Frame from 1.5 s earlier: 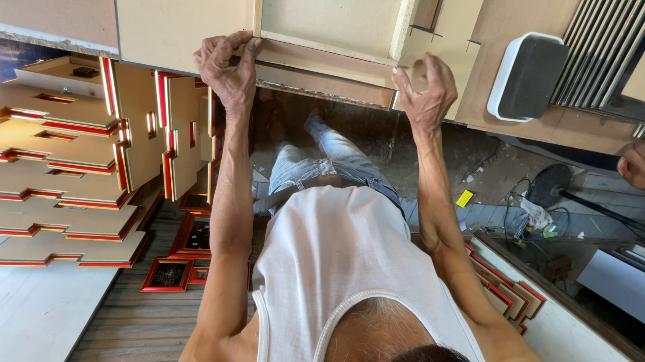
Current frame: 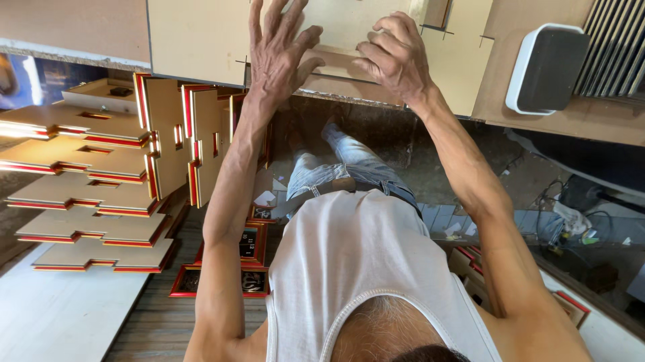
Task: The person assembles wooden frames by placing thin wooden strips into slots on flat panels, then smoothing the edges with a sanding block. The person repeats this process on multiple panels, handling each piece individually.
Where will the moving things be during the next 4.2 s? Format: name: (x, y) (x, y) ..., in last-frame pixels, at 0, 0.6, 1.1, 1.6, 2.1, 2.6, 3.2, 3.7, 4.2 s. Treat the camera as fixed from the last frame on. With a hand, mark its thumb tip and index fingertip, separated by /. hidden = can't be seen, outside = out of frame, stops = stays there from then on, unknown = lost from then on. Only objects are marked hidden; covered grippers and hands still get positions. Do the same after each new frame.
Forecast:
thin brown strip: (338, 65) (336, 65) (342, 64) (339, 67) (338, 67) (336, 64) (319, 64) stops
left hand: (312, 60)/(306, 33) (277, 62)/(279, 43) (332, 47)/(329, 44) (310, 85)/(315, 66) (309, 94)/(301, 60) (345, 99)/(341, 70) (334, 92)/(329, 68) (361, 74)/(360, 54) (378, 70)/(359, 63)
right hand: (358, 69)/(368, 52) (390, 62)/(386, 59) (345, 58)/(356, 51) (347, 105)/(350, 85) (362, 116)/(373, 79) (390, 115)/(396, 85) (373, 93)/(378, 74) (416, 91)/(426, 73) (421, 91)/(429, 78)

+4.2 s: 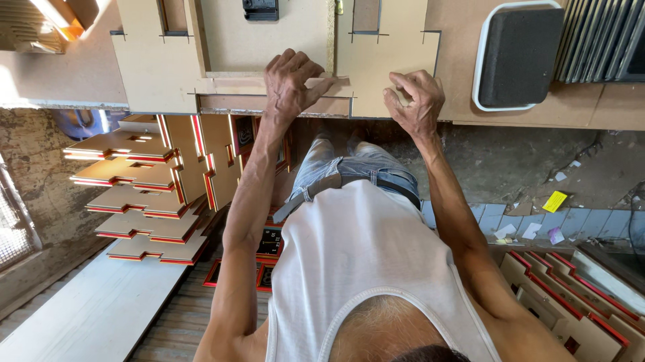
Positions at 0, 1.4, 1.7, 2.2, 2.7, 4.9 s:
beige clock panel with wooden box frame: (264, 25) (264, 25) (264, 25) (265, 25) (272, 42) outside
thin brown strip: (267, 83) (265, 84) (265, 84) (279, 81) (292, 88) outside
left hand: (337, 77)/(317, 73) (318, 52)/(298, 9) (262, 44)/(252, 23) (229, 77)/(204, 56) (244, 81)/(225, 62) unknown
right hand: (387, 92)/(393, 78) (378, 94)/(384, 84) (346, 97)/(352, 72) (323, 96)/(346, 51) (340, 79)/(360, 51) (336, 155)/(332, 135)

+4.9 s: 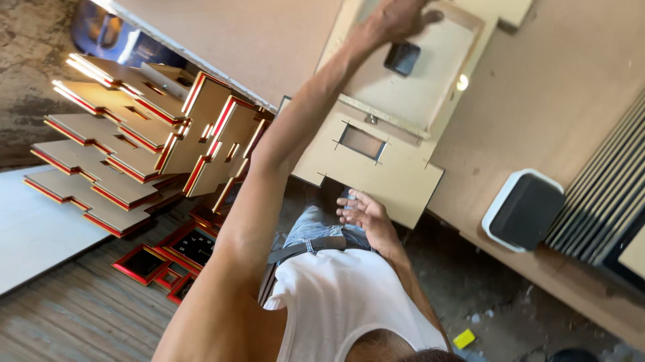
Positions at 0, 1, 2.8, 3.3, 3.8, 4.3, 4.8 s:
beige clock panel with wooden box frame: (401, 65) (411, 55) stops
thin brown strip: (346, 48) (385, 3) stops
thin brown strip: hidden hidden (503, 200) (508, 194) (514, 195) (511, 196) (497, 226)
right hand: (351, 211)/(351, 193) (361, 169)/(373, 141) (490, 234)/(503, 244) (483, 283)/(492, 289) (487, 246)/(504, 249) (488, 233)/(491, 245) (464, 270)/(466, 277)

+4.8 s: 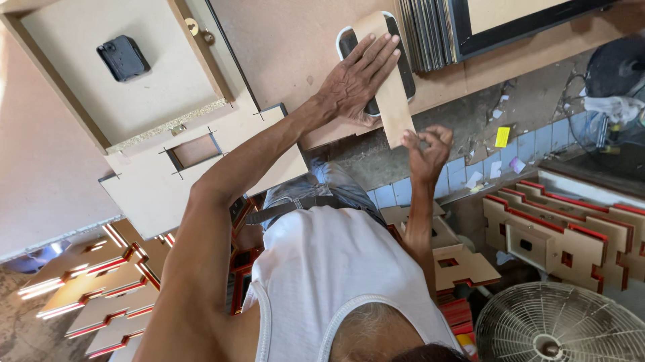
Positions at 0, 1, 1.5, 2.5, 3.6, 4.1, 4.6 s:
thin brown strip: (386, 78) (390, 97) (314, 128) (205, 117) (205, 114) stops
left hand: (382, 121)/(392, 51) (407, 69)/(378, 24) (357, 183)/(364, 133) (151, 135)/(146, 137) (143, 131)/(139, 133) stops
right hand: (403, 135)/(410, 139) (408, 151)/(412, 150) (363, 175)/(381, 173) (264, 98)/(275, 91) (263, 88)/(276, 83) (264, 83)/(278, 82) (279, 83)/(272, 51)

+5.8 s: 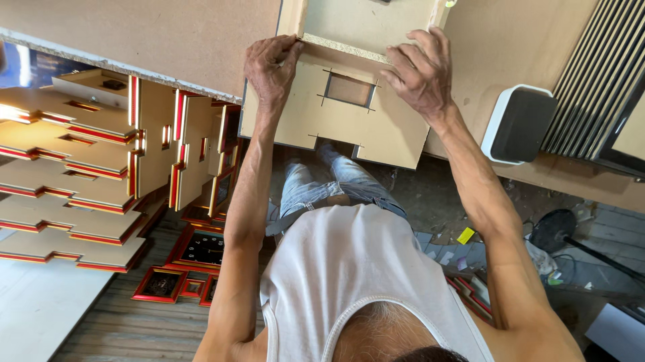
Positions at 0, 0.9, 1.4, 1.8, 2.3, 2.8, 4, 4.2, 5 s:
thin brown strip: (345, 58) (350, 65) (348, 63) (354, 68) (346, 65) (342, 64) (344, 69) (339, 69) (333, 69)
left hand: (300, 42)/(292, 35) (297, 52)/(301, 36) (297, 47)/(295, 33) (306, 57)/(309, 17) (296, 45)/(307, 14) (284, 34)/(282, 22) (405, 72)/(401, 58) (405, 75)/(393, 67) (394, 72)/(393, 49)
right hand: (385, 73)/(394, 56) (402, 72)/(402, 65) (390, 73)/(397, 62) (318, 102)/(318, 74) (383, 118)/(389, 87) (389, 115)/(397, 92) (399, 117)/(414, 98) (393, 123)/(405, 102) (393, 124)/(404, 102)

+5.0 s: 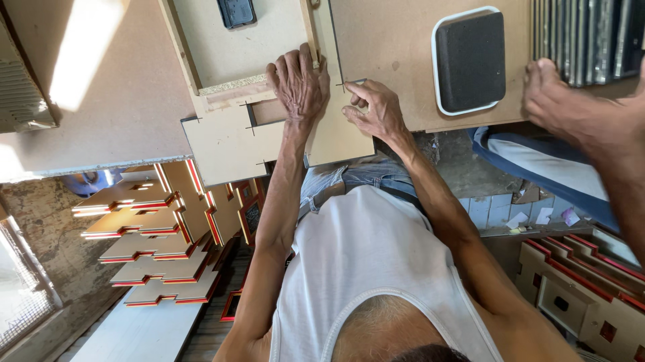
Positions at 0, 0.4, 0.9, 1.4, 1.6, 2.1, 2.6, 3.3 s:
beige clock panel with wooden box frame: (245, 40) (245, 40) (245, 40) (245, 40) (245, 40) (252, 38) (233, 62) (222, 35)
thin brown strip: (178, 45) (178, 45) (178, 45) (178, 45) (178, 45) (188, 56) hidden hidden
thin brown strip: (257, 92) (257, 91) (256, 91) (260, 83) (260, 82) (276, 76) (280, 71) (255, 62)
left hand: (322, 63)/(304, 45) (322, 55)/(305, 50) (288, 38)/(292, 45) (314, 42)/(312, 45) (282, 55)/(270, 38) (237, 70)/(196, 55) (213, 115)/(183, 94) (314, 229)/(307, 225)
right hand: (346, 111)/(346, 86) (349, 109)/(352, 92) (322, 96)/(324, 53) (321, 92)/(327, 43) (320, 81)/(336, 32) (320, 71)/(346, 24) (307, 137)/(294, 86) (295, 124)/(264, 90)

